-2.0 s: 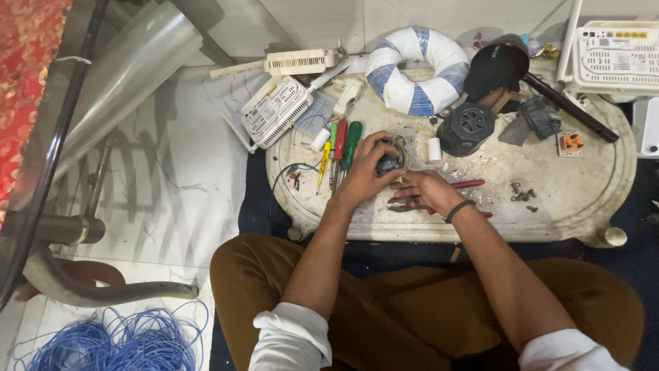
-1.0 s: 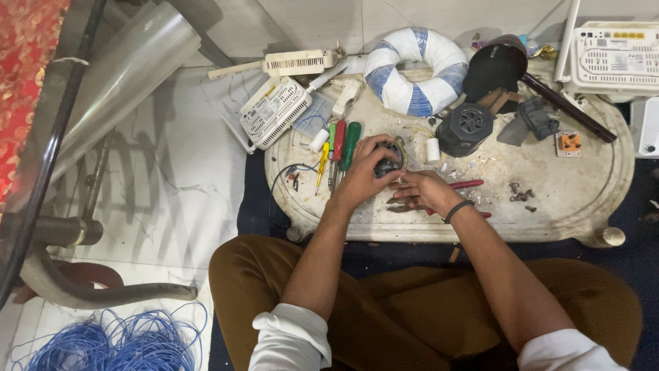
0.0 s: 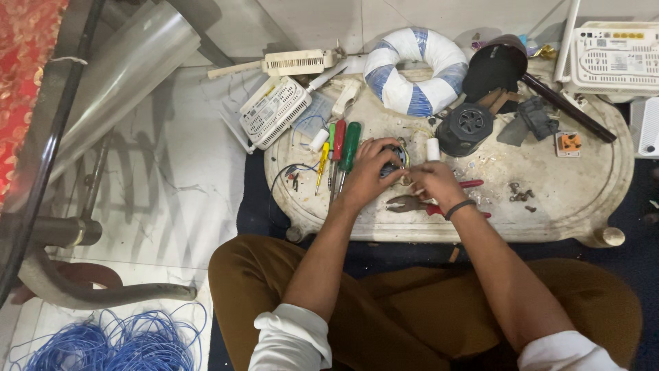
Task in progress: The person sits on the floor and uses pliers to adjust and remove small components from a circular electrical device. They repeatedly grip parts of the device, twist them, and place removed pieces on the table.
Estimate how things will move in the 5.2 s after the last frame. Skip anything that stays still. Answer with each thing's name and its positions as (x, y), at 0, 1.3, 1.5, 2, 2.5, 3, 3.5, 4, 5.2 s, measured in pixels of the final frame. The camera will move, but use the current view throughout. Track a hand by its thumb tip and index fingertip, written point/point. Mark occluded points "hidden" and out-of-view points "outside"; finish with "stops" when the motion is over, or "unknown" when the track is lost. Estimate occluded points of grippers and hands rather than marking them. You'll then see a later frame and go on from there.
left hand: (404, 174)/(396, 166) (396, 171)/(398, 157) (400, 170)/(399, 156) (382, 165)/(396, 139) (393, 168)/(389, 135) (391, 183)/(379, 123) (392, 178)/(361, 118) (399, 184)/(368, 120) (390, 190)/(368, 119)
right hand: (411, 174)/(406, 176) (403, 168)/(400, 161) (407, 168)/(399, 163) (419, 158)/(415, 150) (413, 181)/(413, 179) (415, 164)/(409, 147) (410, 164)/(408, 140) (406, 160)/(406, 146) (403, 173)/(405, 166)

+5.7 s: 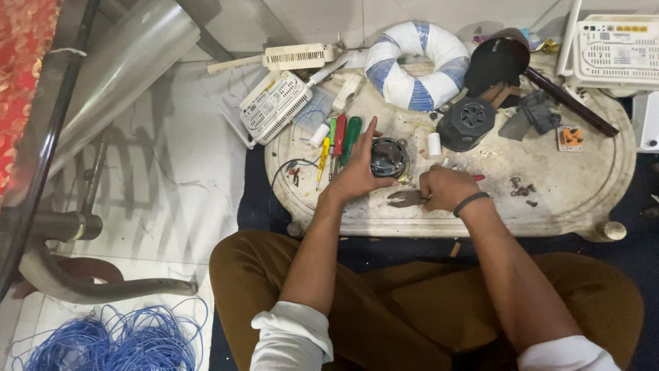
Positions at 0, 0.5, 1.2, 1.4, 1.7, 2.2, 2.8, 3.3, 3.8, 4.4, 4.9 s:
red-handled pliers: (429, 197) (432, 204) (427, 191) (426, 191) (427, 189) (427, 193) (430, 188) (433, 190) (433, 187) (428, 185) (428, 183)
left hand: (396, 187)/(374, 118) (393, 186)/(373, 121) (389, 171)/(387, 143) (388, 164)/(381, 172) (408, 199)/(407, 204) (409, 173)/(419, 188) (406, 170)/(418, 182) (405, 182)/(407, 193) (389, 171)/(390, 151) (380, 160)/(377, 146) (380, 160)/(383, 145)
right hand: (426, 212)/(429, 196) (431, 214)/(432, 200) (415, 189)/(414, 183) (411, 191)/(413, 191) (417, 191)/(421, 189) (414, 189)/(418, 194) (423, 216)/(427, 184) (436, 217)/(438, 181) (438, 211)/(441, 184) (433, 207)/(435, 190) (430, 213)/(434, 190)

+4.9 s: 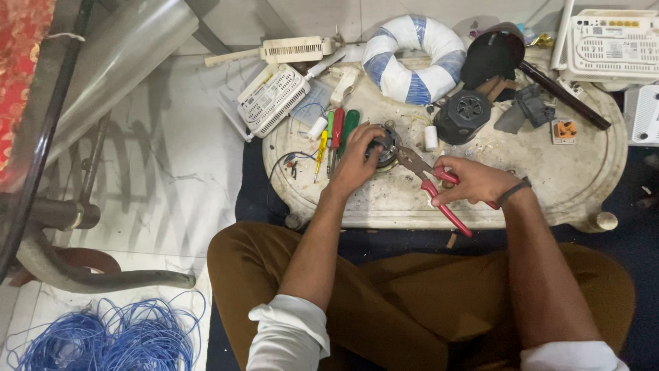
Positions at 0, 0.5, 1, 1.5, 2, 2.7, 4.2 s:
red-handled pliers: (428, 173) (428, 173) (426, 175) (434, 171) (444, 162) (425, 182) (440, 168)
left hand: (380, 150)/(383, 135) (385, 155)/(388, 138) (386, 157)/(389, 139) stops
right hand: (430, 204)/(434, 181) (421, 207)/(442, 177) (423, 202)/(439, 191) (436, 197)/(448, 184) (460, 188)/(460, 166) (420, 205)/(442, 209) (435, 195)/(450, 186)

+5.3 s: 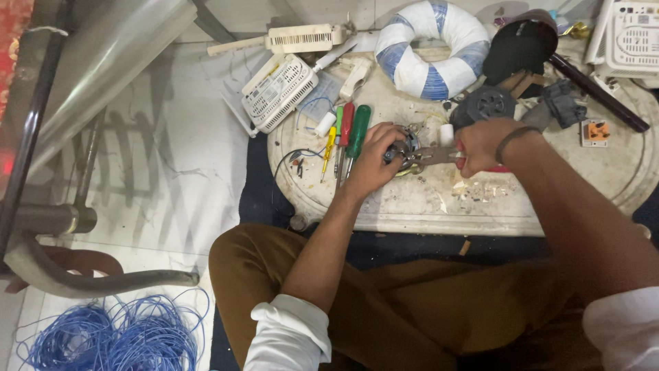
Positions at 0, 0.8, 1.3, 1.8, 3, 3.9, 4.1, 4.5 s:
red-handled pliers: (454, 156) (451, 192) (443, 196) stops
left hand: (397, 159)/(402, 141) (398, 158)/(403, 140) (398, 158)/(404, 140) (404, 163)/(405, 148) (403, 161)/(405, 147) (398, 160)/(412, 139) (399, 161)/(413, 135) (398, 160)/(414, 132)
right hand: (466, 179)/(464, 159) (463, 211)/(462, 193) (448, 207)/(450, 190) (413, 165)/(417, 154) (415, 173)/(422, 161) (418, 168)/(416, 160) (416, 170)/(423, 160) (418, 171)/(416, 162)

